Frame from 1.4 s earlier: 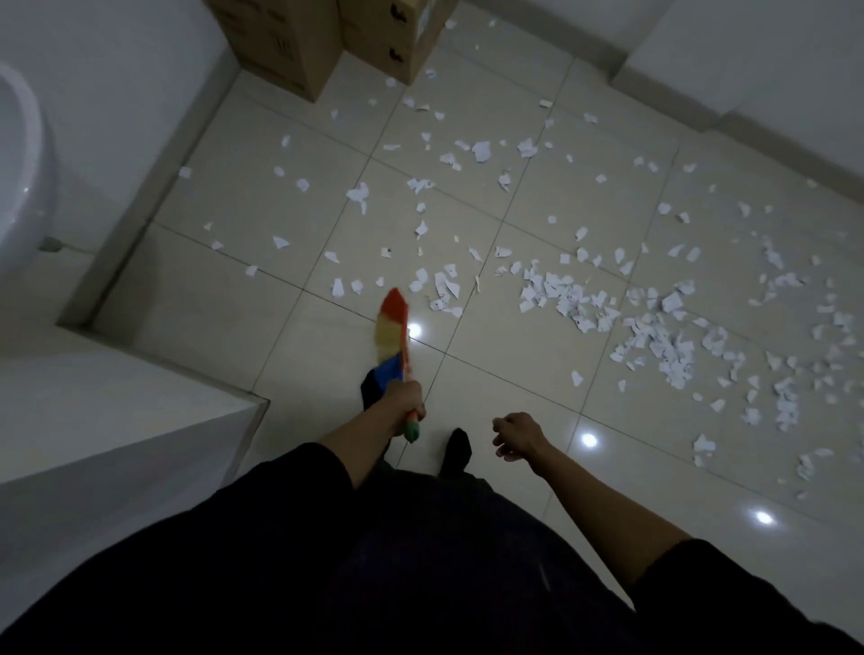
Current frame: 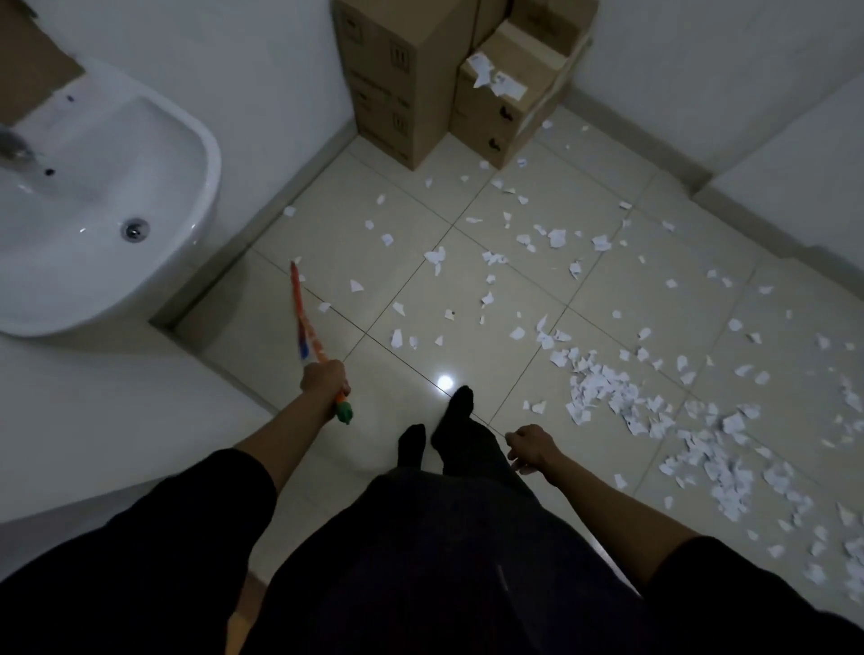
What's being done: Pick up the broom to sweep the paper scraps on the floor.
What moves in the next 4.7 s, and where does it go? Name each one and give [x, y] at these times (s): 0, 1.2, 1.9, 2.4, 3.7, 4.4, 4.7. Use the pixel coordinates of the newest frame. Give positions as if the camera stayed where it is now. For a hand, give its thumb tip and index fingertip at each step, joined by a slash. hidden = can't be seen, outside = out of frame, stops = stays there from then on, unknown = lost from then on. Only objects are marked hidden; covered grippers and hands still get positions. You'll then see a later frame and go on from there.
broom with orange handle and multicolored bristles: [311, 338] [515, 259] [310, 187] [253, 185] [289, 126] [274, 148] [293, 146]
left hand: [337, 372]/[335, 374] [485, 295]/[490, 292] [320, 227]/[324, 233] [275, 211]/[277, 217] [297, 165]/[296, 178] [293, 186]/[290, 196] [305, 169]/[311, 176]
right hand: [509, 438]/[511, 454] [563, 361]/[560, 374] [442, 241]/[443, 257] [450, 267]/[453, 283] [453, 260]/[453, 277] [429, 256]/[431, 272] [427, 256]/[430, 271]

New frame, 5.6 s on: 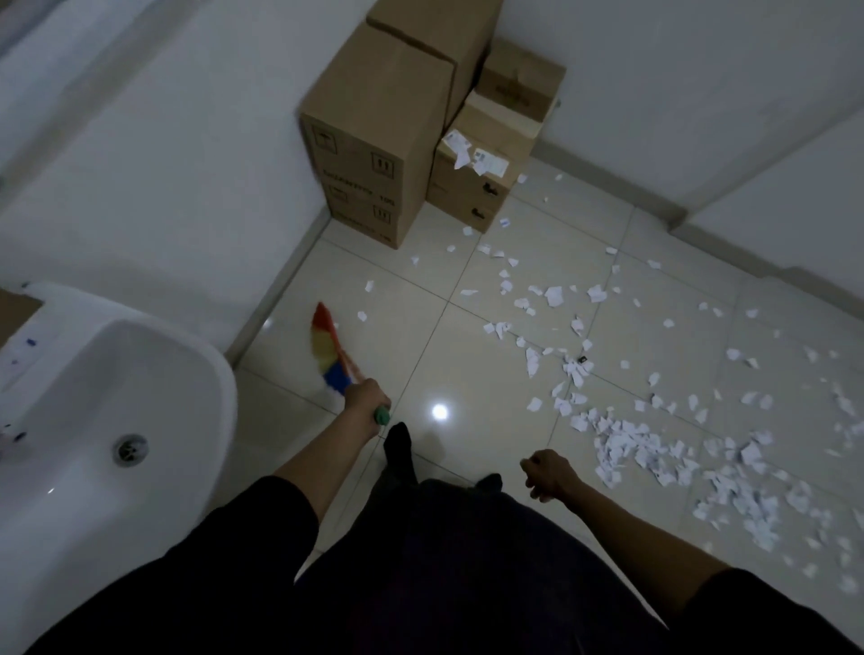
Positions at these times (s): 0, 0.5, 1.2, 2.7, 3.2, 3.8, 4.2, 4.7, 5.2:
broom with orange handle and multicolored bristles: [344, 362] [439, 326] [423, 271] [581, 196] [540, 166] [522, 262] [639, 314] [709, 318] [642, 209]
white paper scraps: [651, 452] [651, 452] [651, 452] [651, 452] [651, 452] [651, 452] [708, 351] [678, 465] [678, 465]
left hand: [375, 395]/[380, 390] [413, 366]/[424, 361] [413, 302]/[424, 305] [567, 209]/[555, 222] [528, 170]/[523, 174] [482, 208]/[481, 216] [520, 244]/[519, 251] [575, 276]/[568, 283] [587, 202]/[584, 209]
right hand: [525, 465]/[530, 482] [521, 442]/[523, 457] [521, 401]/[524, 416] [557, 212]/[536, 221] [527, 205]/[521, 202] [533, 317]/[528, 316] [623, 349]/[623, 356] [679, 349]/[676, 360] [635, 242]/[630, 249]

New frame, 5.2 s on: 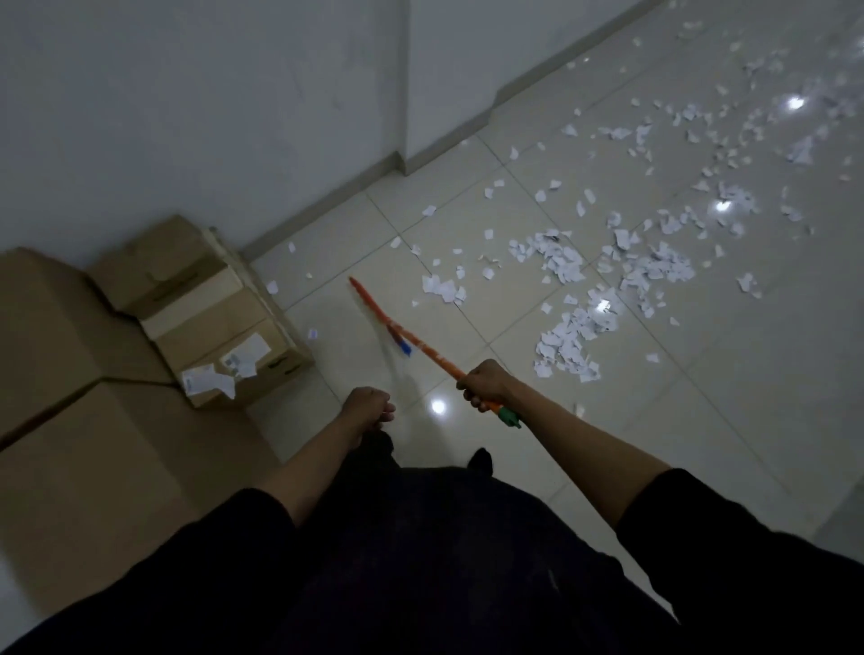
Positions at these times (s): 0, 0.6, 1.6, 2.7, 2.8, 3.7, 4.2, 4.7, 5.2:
broom with orange handle and multicolored bristles: [425, 350] [287, 335] [249, 222] [265, 193] [259, 191] [458, 141] [386, 178] [455, 166] [462, 148]
white paper scraps: [594, 297] [594, 297] [594, 297] [594, 297] [594, 297] [594, 297] [594, 297] [539, 133] [602, 261]
left hand: [385, 399]/[389, 402] [287, 373]/[296, 377] [268, 309]/[275, 313] [282, 270]/[289, 276] [286, 269]/[293, 275] [325, 211]/[329, 216] [341, 179]/[347, 185] [302, 166]/[305, 170] [325, 145]/[327, 151]
right hand: [460, 388]/[462, 392] [338, 355]/[332, 353] [289, 232]/[282, 230] [286, 204]/[281, 207] [296, 200]/[287, 196] [459, 177]/[462, 184] [436, 204]/[435, 215] [451, 200]/[457, 201] [464, 193]/[464, 200]

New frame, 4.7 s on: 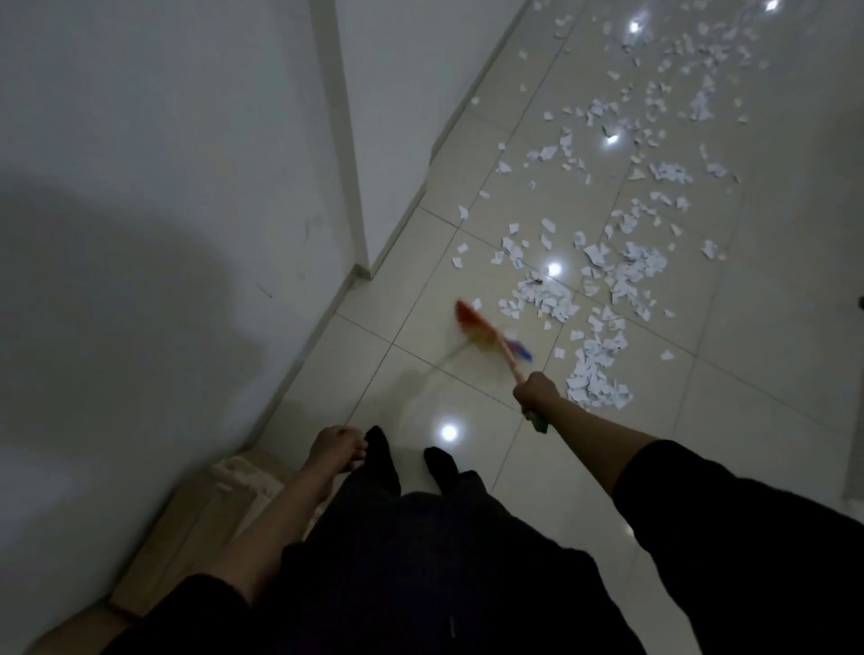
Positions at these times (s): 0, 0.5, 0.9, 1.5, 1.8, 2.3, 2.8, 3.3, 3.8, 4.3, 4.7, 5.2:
broom with orange handle and multicolored bristles: [505, 351] [511, 338] [540, 385] [623, 379] [694, 402] [753, 458] [707, 350] [715, 207] [767, 233] [819, 297] [801, 229] [817, 164]
white paper scraps: [587, 300] [597, 296] [597, 296] [597, 296] [597, 296] [597, 296] [618, 275] [634, 210] [676, 153] [750, 119] [786, 121] [794, 95]
left hand: [357, 436]/[363, 441] [371, 402]/[376, 407] [397, 388]/[401, 393] [499, 344]/[501, 350] [564, 342]/[566, 346] [609, 336]/[606, 343] [645, 273]/[644, 278] [631, 240]/[626, 248] [679, 229]/[679, 235] [715, 228]/[709, 235] [754, 223]/[750, 230] [772, 216]/[765, 223]
right hand: [521, 394]/[525, 391] [542, 394]/[544, 401] [555, 429]/[555, 430] [624, 439]/[622, 446] [674, 465]/[673, 474] [730, 486]/[724, 491] [694, 371]/[693, 366] [702, 246]/[705, 239] [758, 278]/[760, 273] [808, 316]/[802, 315] [800, 246]/[793, 248] [813, 207]/[816, 206]

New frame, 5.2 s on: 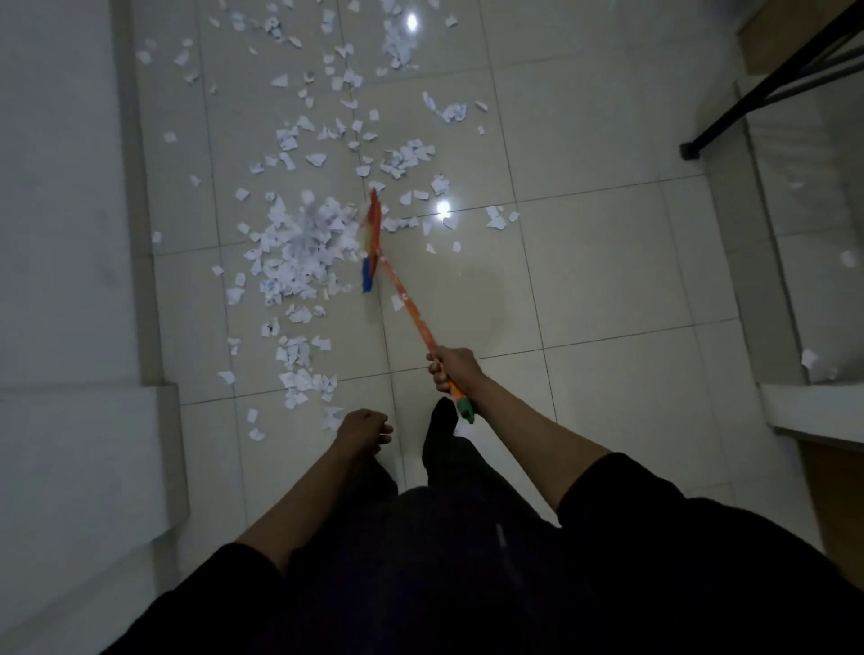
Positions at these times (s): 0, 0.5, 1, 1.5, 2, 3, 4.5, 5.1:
broom with orange handle and multicolored bristles: [404, 297] [503, 247] [521, 173] [398, 108] [385, 95] [391, 158] [277, 402] [262, 293]
white paper scraps: [304, 250] [301, 233] [301, 233] [298, 221] [293, 213] [294, 217] [294, 217] [276, 220]
left hand: [384, 418]/[387, 422] [408, 352]/[414, 358] [387, 251]/[391, 257] [365, 230]/[372, 239] [374, 190]/[381, 195] [430, 219]/[435, 219] [346, 364]/[352, 359] [345, 376]/[348, 373]
right hand: [431, 356]/[430, 361] [514, 300]/[511, 302] [521, 204]/[516, 206] [432, 150]/[426, 144] [441, 111]/[444, 123] [444, 136]/[445, 136] [313, 367]/[314, 370] [302, 272]/[297, 275]

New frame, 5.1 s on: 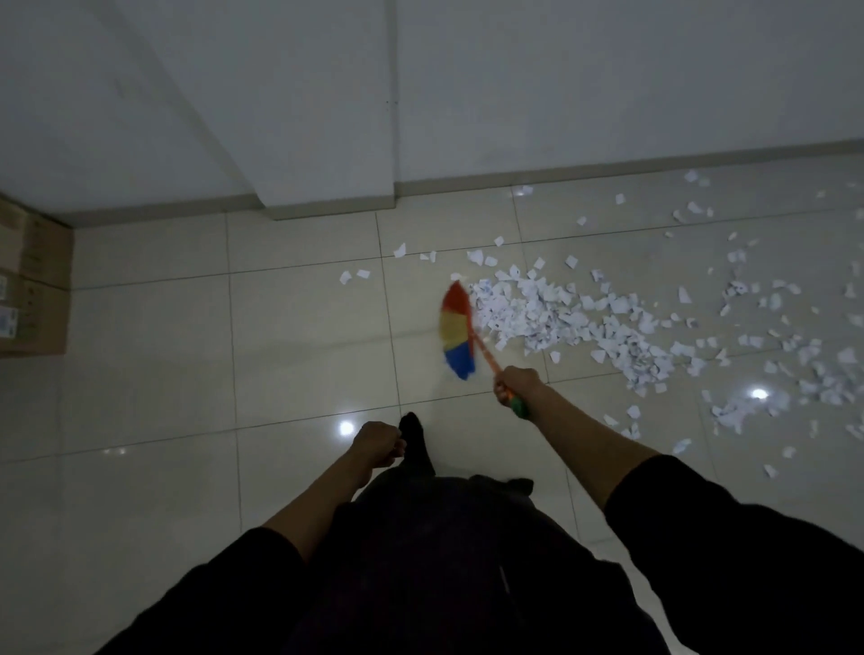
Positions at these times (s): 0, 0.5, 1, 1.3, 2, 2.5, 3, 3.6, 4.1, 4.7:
broom with orange handle and multicolored bristles: [479, 347] [545, 345] [384, 338] [353, 295] [577, 198] [545, 147] [465, 101] [585, 95] [609, 83] [574, 89]
white paper scraps: [547, 315] [617, 327] [608, 313] [608, 313] [628, 274] [630, 271] [630, 271] [626, 246] [622, 316] [622, 316]
left hand: [399, 435]/[402, 440] [411, 428]/[415, 437] [380, 429]/[385, 435] [369, 398]/[374, 400] [426, 267]/[429, 270] [454, 202]/[456, 210] [445, 112]/[443, 122] [431, 88]/[434, 92] [544, 91]/[533, 112] [563, 107]/[562, 120]
right hand: [501, 385]/[498, 382] [547, 392]/[543, 392] [425, 371]/[423, 371] [383, 315]/[379, 315] [585, 230]/[585, 226] [571, 189]/[568, 190] [495, 122]/[492, 121] [576, 120]/[573, 126] [590, 105]/[581, 118] [591, 107]/[576, 114]

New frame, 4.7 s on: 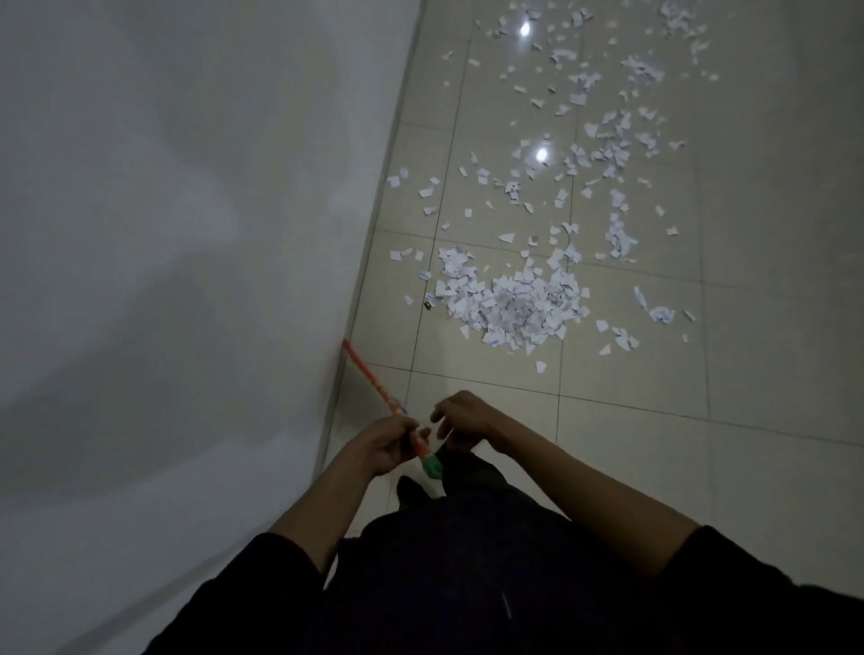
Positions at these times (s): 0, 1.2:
broom with orange handle and multicolored bristles: [391, 402] [554, 398]
left hand: [416, 430]/[420, 425] [514, 374]/[511, 381]
right hand: [440, 413]/[438, 429] [609, 413]/[607, 408]

